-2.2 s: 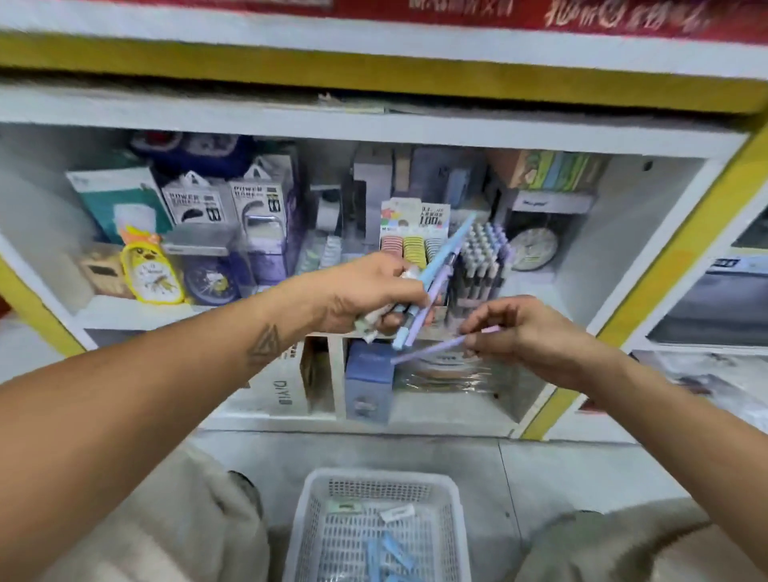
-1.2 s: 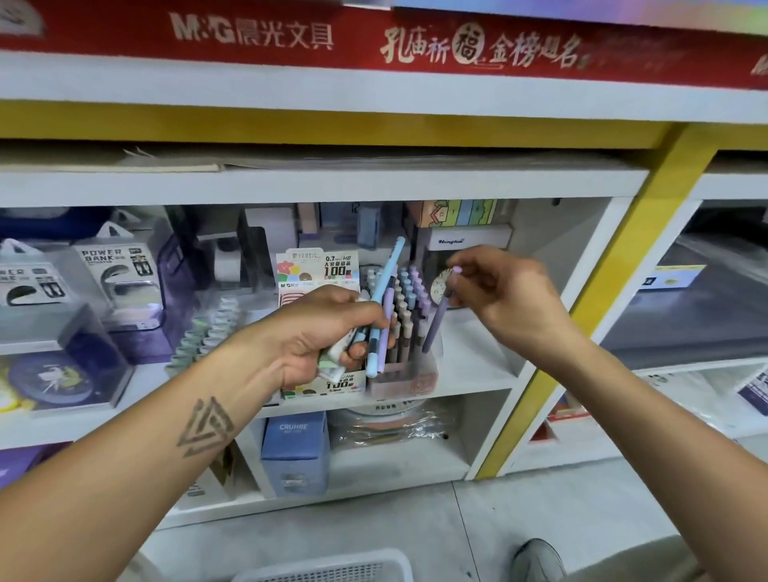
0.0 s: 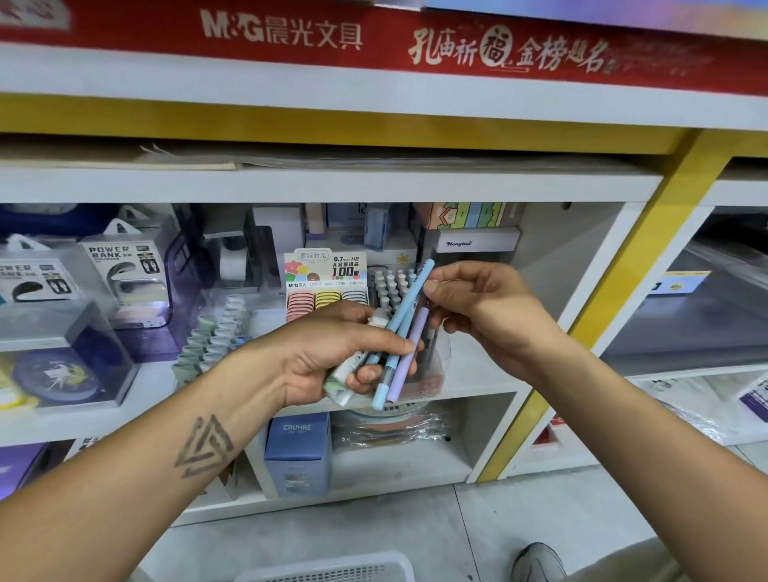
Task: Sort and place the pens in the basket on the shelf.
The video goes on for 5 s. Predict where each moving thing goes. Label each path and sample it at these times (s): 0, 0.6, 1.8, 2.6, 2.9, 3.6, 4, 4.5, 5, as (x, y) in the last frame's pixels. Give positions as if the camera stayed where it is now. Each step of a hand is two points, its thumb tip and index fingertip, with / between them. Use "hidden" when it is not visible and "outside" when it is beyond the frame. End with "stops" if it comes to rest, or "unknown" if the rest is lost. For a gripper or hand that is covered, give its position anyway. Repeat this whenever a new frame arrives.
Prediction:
purple pen: (408, 353) (441, 334) hidden hidden hidden hidden hidden hidden hidden
light blue pen: (402, 332) (385, 322) (372, 297) (446, 281) (429, 320) hidden hidden hidden hidden
light blue pen: (395, 319) (380, 310) (360, 276) (364, 280) (372, 287) (384, 291) (397, 307) (415, 292) (439, 268)
white eraser: hidden hidden hidden hidden hidden hidden hidden (338, 351) (338, 331)
green eraser: hidden hidden hidden hidden hidden hidden hidden (323, 379) (321, 360)
left hand: (411, 354)/(415, 349) (399, 343)/(388, 332) (380, 295)/(378, 294) (376, 296)/(369, 304) (383, 302)/(377, 308) (388, 311)/(384, 316) (402, 322)/(401, 332) (390, 324)/(392, 338) (371, 296)/(375, 317)
right hand: (429, 289)/(425, 288) (444, 307)/(446, 308) (385, 340)/(391, 318) (457, 254)/(451, 241) (425, 306)/(433, 300) (422, 298)/(423, 307) (425, 275)/(420, 257) (444, 272)/(431, 247) (437, 260)/(443, 221)

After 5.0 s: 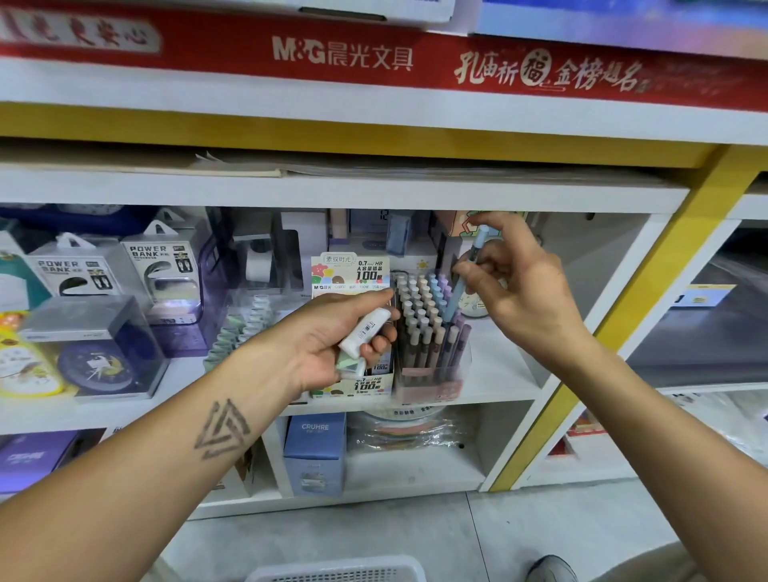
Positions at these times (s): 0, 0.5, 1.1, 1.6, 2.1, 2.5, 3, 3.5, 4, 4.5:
light blue pen: (464, 274) (449, 323) (449, 343) (447, 342) hidden hidden hidden hidden hidden hidden
white eraser: (365, 331) (387, 332) (394, 333) (391, 328) (395, 324) (365, 315) (327, 309) (278, 323) (281, 310) hidden
green eraser: (348, 359) (361, 345) (360, 346) (359, 342) (360, 338) (334, 335) (257, 321) (208, 312) (229, 300) (236, 312)
white eraser: hidden (376, 361) (376, 354) (375, 351) (375, 349) (346, 348) (271, 328) (202, 324) (212, 323) (220, 336)
left hand: (398, 298)/(400, 319) (399, 323)/(410, 325) (397, 326)/(409, 318) (395, 323)/(406, 316) (396, 318)/(405, 305) (367, 306)/(371, 291) (279, 285)/(294, 288) (207, 297)/(224, 290) (229, 302)/(242, 300) (232, 311)/(252, 306)
right hand: (462, 265)/(470, 229) (446, 304)/(443, 298) (458, 308)/(463, 310) (456, 311)/(458, 315) (441, 313)/(435, 305) (376, 318)/(366, 279) (335, 295)/(336, 290) (298, 315)/(295, 305) (297, 291)/(284, 292) (289, 326)/(280, 329)

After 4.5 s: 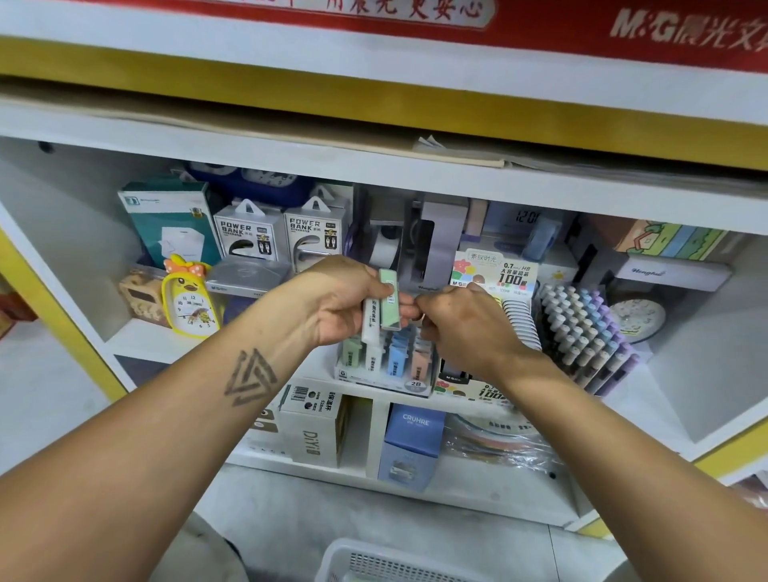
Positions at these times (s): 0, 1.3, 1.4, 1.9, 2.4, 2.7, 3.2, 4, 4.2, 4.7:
green eraser: (389, 298) (445, 263) (436, 278) (431, 287) (442, 294) (444, 297) (429, 308) (380, 286) (373, 291) hidden
white eraser: (371, 318) (375, 323) (372, 316) (364, 323) (370, 316) (383, 300) (369, 293) (322, 288) (319, 287) (328, 285)
left hand: (389, 296)/(401, 294) (407, 284)/(413, 287) (409, 270)/(413, 288) (408, 297)/(408, 288) (371, 298)/(389, 284) (378, 289)/(373, 277) (372, 283)/(379, 276) (320, 281)/(322, 269) (315, 280)/(318, 268) (326, 282)/(330, 266)
right hand: (431, 319)/(420, 321) (445, 278)/(443, 270) (439, 287)/(436, 279) (456, 291)/(451, 281) (466, 286)/(468, 276) (460, 286)/(461, 276) (444, 289)/(439, 284) (388, 271)/(385, 269) (377, 282)/(372, 279) (360, 263)/(352, 264)

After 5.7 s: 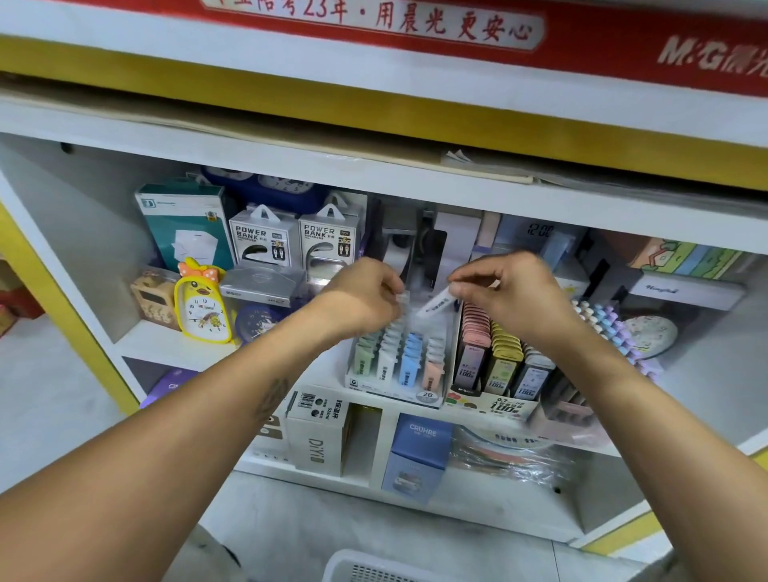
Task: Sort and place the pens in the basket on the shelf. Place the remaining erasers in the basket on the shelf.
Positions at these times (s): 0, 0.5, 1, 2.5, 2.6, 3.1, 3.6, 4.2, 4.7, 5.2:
left hand: (399, 311)/(404, 296) (389, 365)/(412, 339) (387, 365)/(411, 338) (383, 364)/(410, 338) (384, 364)/(411, 339) (381, 348)/(405, 329) (381, 522)/(385, 521) outside outside outside
right hand: (449, 290)/(445, 283) (438, 320)/(433, 320) (444, 312)/(440, 317) (432, 319)/(432, 322) (433, 323)/(433, 325) (455, 288)/(439, 286) (442, 538)/(430, 543) outside outside outside

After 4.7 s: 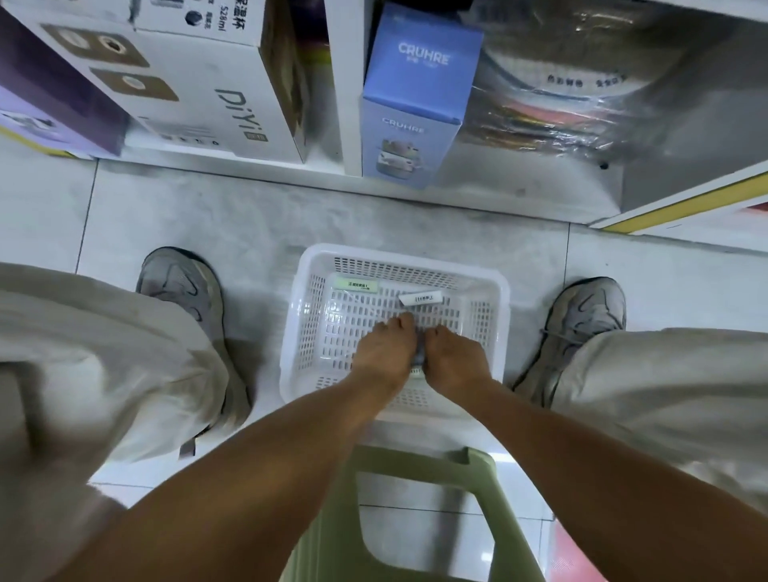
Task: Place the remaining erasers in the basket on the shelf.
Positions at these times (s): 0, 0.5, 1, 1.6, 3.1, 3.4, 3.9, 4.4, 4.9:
left hand: (399, 351)/(402, 321) (415, 358)/(422, 344) (427, 366)/(442, 354) (369, 332)/(377, 309) (724, 76)/outside unknown
right hand: (432, 356)/(426, 347) (424, 317)/(420, 297) (446, 319)/(447, 309) (442, 329)/(448, 320) outside unknown

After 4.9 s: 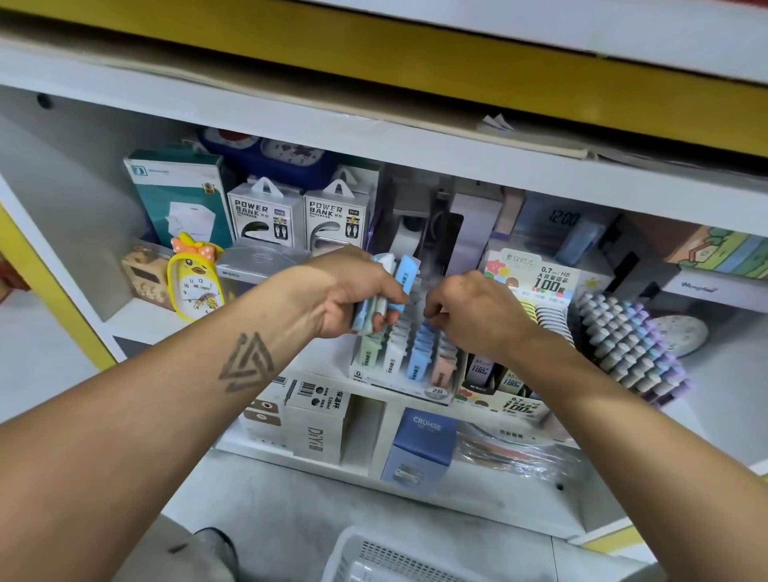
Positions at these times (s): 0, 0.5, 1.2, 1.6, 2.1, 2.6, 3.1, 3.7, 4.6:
blue eraser: (403, 282) (421, 282) (446, 291) (429, 316) hidden hidden hidden hidden hidden
white eraser: (386, 269) (395, 276) (379, 265) (388, 278) (397, 289) (426, 284) (457, 306) hidden hidden
green eraser: hidden hidden hidden (372, 307) (377, 298) (386, 282) (399, 299) (401, 300) (421, 260)
bunch of blue and green erasers: (364, 314) (362, 316) (355, 304) (362, 312) (358, 316) (363, 313) (360, 318) (353, 316) (362, 294)
left hand: (399, 306)/(399, 295) (411, 317)/(408, 293) (400, 290)/(400, 289) (396, 300)/(403, 297) (400, 310)/(409, 304) (406, 295)/(409, 300) (405, 309)/(404, 298) (396, 312)/(395, 291) (387, 278)/(389, 271)
right hand: (434, 314)/(424, 311) (435, 269)/(430, 265) (456, 281)/(454, 275) (434, 304)/(430, 298) (429, 280)/(413, 281) (449, 272)/(445, 260) (460, 291)/(453, 285) (456, 301)/(447, 298) (446, 260)/(428, 243)

